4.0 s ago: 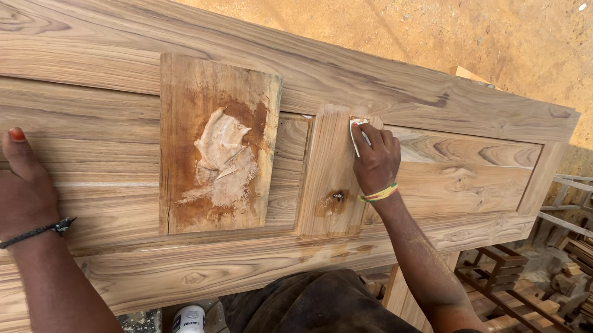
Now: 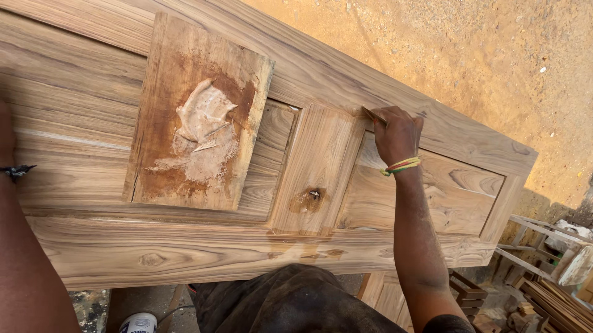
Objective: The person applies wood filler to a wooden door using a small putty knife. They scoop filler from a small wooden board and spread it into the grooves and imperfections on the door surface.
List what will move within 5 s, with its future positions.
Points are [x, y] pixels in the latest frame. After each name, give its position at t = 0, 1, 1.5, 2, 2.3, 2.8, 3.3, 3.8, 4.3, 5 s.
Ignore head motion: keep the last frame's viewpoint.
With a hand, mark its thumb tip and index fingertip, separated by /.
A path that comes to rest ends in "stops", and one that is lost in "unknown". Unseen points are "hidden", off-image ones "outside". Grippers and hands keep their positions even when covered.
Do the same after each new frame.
small putty knife: [373, 116] [349, 161] [213, 153] [165, 163] [204, 182] [361, 179] [390, 167] [384, 151] [373, 147] [374, 135]
small wooden board with filler: [200, 117] [200, 117] [200, 117] [200, 117] [200, 117] [200, 117] [140, 114] [173, 106] stops
left hand: [10, 81]/[2, 81] outside unknown
right hand: [376, 120]/[372, 111] [352, 164]/[346, 156] [221, 155]/[197, 143] [182, 166]/[156, 161] [214, 191]/[199, 188] [366, 184]/[358, 173] [393, 171]/[390, 162] [384, 155]/[387, 142] [374, 159]/[372, 143] [374, 141]/[374, 128]

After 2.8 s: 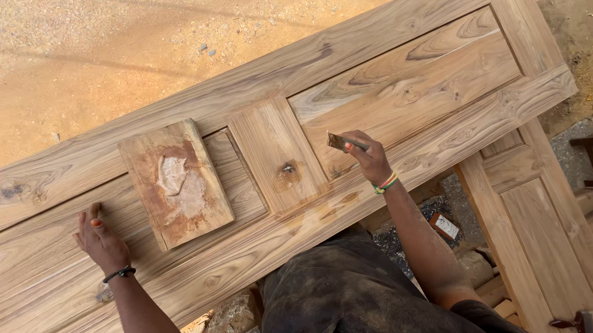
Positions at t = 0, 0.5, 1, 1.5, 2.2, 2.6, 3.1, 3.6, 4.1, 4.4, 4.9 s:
small putty knife: [341, 143] [376, 118] [363, 109] [357, 111] [352, 103] [389, 101] [366, 107] [361, 104] [383, 124] [361, 108] [385, 138]
small wooden board with filler: [177, 183] [181, 187] [202, 156] stops
left hand: [95, 221]/[98, 205] [146, 205]/[137, 195] [305, 112]/[305, 103] [297, 97]/[307, 89] [294, 97]/[305, 83] [299, 93]/[309, 81] [310, 91]/[316, 82] [319, 92]/[323, 84] [321, 95]/[322, 86] [322, 95]/[322, 87] [308, 85]/[311, 80]
right hand: [345, 145]/[338, 140] [379, 119]/[375, 113] [365, 112]/[359, 100] [366, 120]/[354, 109] [355, 106]/[348, 97] [386, 104]/[379, 97] [373, 109]/[361, 102] [370, 105]/[355, 107] [388, 116]/[375, 122] [371, 104]/[356, 107] [389, 137]/[382, 134]

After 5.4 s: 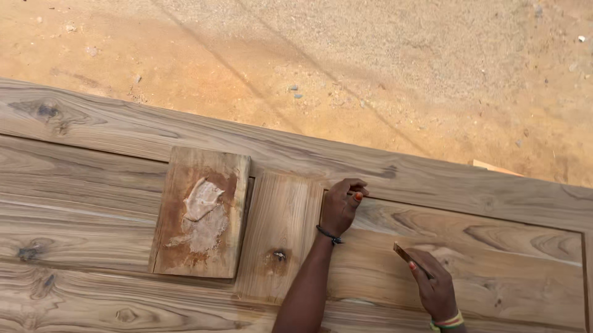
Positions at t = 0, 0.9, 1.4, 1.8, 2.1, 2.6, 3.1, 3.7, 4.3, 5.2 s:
small putty knife: [408, 257] [379, 245] [386, 224] [392, 241] [396, 244] [403, 255] [383, 244] [460, 261] [460, 259] [437, 256]
left hand: [360, 196]/[363, 185] [333, 182]/[340, 173] [340, 180]/[346, 172] [347, 182]/[350, 174] [360, 184]/[360, 177] [361, 189]/[360, 183] [368, 191]/[367, 185] stops
right hand: [413, 265]/[410, 253] [387, 257]/[379, 239] [388, 234]/[385, 221] [395, 248]/[387, 232] [403, 252]/[394, 234] [410, 263]/[402, 251] [386, 252]/[382, 238] [459, 262]/[458, 250] [459, 265]/[456, 253] [445, 268]/[437, 248]

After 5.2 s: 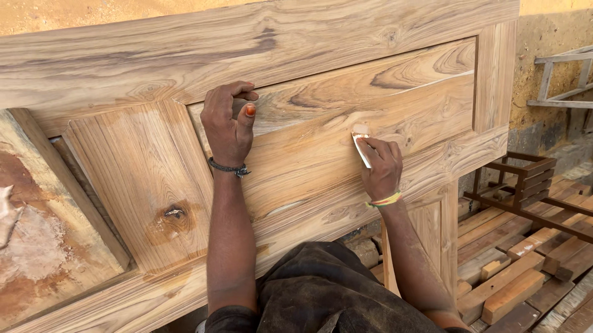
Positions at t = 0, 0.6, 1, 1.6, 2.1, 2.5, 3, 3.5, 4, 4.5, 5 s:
small putty knife: [360, 147] [366, 139] [359, 153] [380, 120] [368, 124] [348, 150] [358, 156] [361, 145] [369, 149] [351, 133] [395, 141]
left hand: [252, 107]/[251, 90] [252, 107]/[248, 90] [253, 110]/[247, 94] [247, 109]/[243, 92] [252, 106]/[248, 90] [243, 118]/[240, 102] [241, 121]/[237, 106] [246, 116]/[243, 100] [244, 118]/[240, 102] [253, 113]/[247, 97] [262, 116]/[249, 96]
right hand: [369, 157]/[360, 139] [371, 148]/[364, 130] [360, 164]/[357, 144] [380, 124]/[379, 113] [370, 132]/[365, 121] [355, 158]/[347, 147] [363, 162]/[357, 151] [366, 146]/[363, 131] [373, 157]/[365, 141] [364, 134]/[345, 134] [402, 143]/[389, 138]

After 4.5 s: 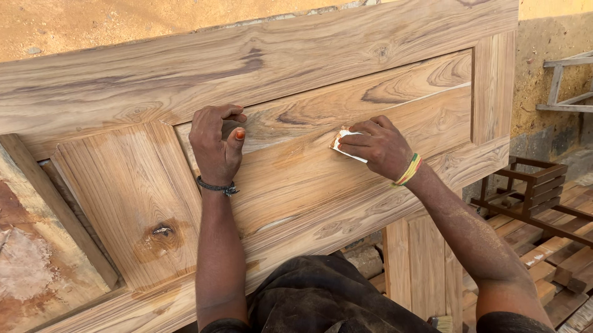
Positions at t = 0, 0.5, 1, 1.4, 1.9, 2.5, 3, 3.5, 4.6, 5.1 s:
small putty knife: [347, 144] [392, 152] [369, 168] [330, 203] [337, 191] [304, 196] [368, 192] [182, 269] [69, 283] [369, 192]
small wooden board with filler: [13, 242] [13, 242] [13, 242] [13, 242] [13, 242] [13, 242] [13, 242] [13, 242] outside outside
left hand: [241, 129]/[239, 110] [250, 131]/[241, 110] [241, 133]/[237, 110] [236, 132]/[235, 109] [230, 127]/[232, 109] [214, 122]/[218, 108] [205, 158]/[219, 141] outside outside [47, 327]/outside
right hand: [360, 146]/[340, 146] [400, 154]/[386, 149] [374, 172]/[369, 161] [329, 211]/[324, 198] [341, 195]/[333, 183] [305, 204]/[303, 189] [371, 192]/[368, 178] [198, 272]/[178, 274] [85, 276]/[63, 283] [378, 195]/[374, 174]

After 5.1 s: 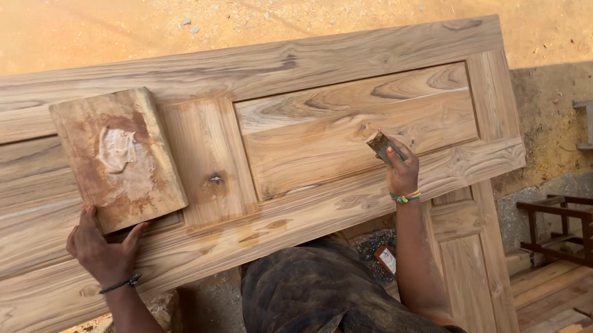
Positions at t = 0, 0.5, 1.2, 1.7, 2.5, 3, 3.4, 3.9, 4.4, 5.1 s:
small putty knife: [383, 147] [446, 130] [444, 97] [427, 103] [416, 93] [434, 88] [426, 101] [419, 95] [437, 84] [432, 115]
small wooden board with filler: [120, 159] [204, 144] hidden hidden hidden hidden hidden hidden hidden hidden
left hand: [147, 226]/[93, 214] [307, 141]/[281, 123] [344, 41]/[333, 42] [351, 40]/[342, 44] [354, 37]/[344, 42] [354, 38]/[344, 42] [352, 37]/[342, 41] [359, 35]/[349, 39] [359, 38]/[348, 43] [357, 45]/[345, 49]
right hand: [389, 146]/[385, 134] [454, 133]/[450, 125] [445, 100]/[445, 92] [429, 111]/[424, 98] [419, 95]/[416, 90] [436, 90]/[431, 80] [432, 103]/[423, 95] [423, 98]/[417, 93] [441, 86]/[435, 82] [433, 118]/[431, 107]

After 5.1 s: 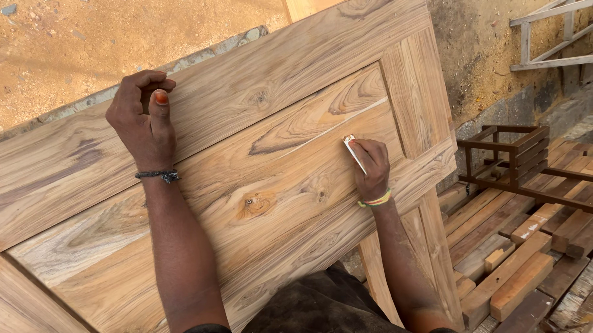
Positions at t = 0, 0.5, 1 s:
small putty knife: [354, 152] [355, 160] [344, 145]
left hand: [161, 89]/[162, 76] [166, 93]/[165, 83] [175, 88]/[172, 77]
right hand: [355, 154]/[352, 140] [361, 170]/[353, 158] [345, 156]/[343, 142]

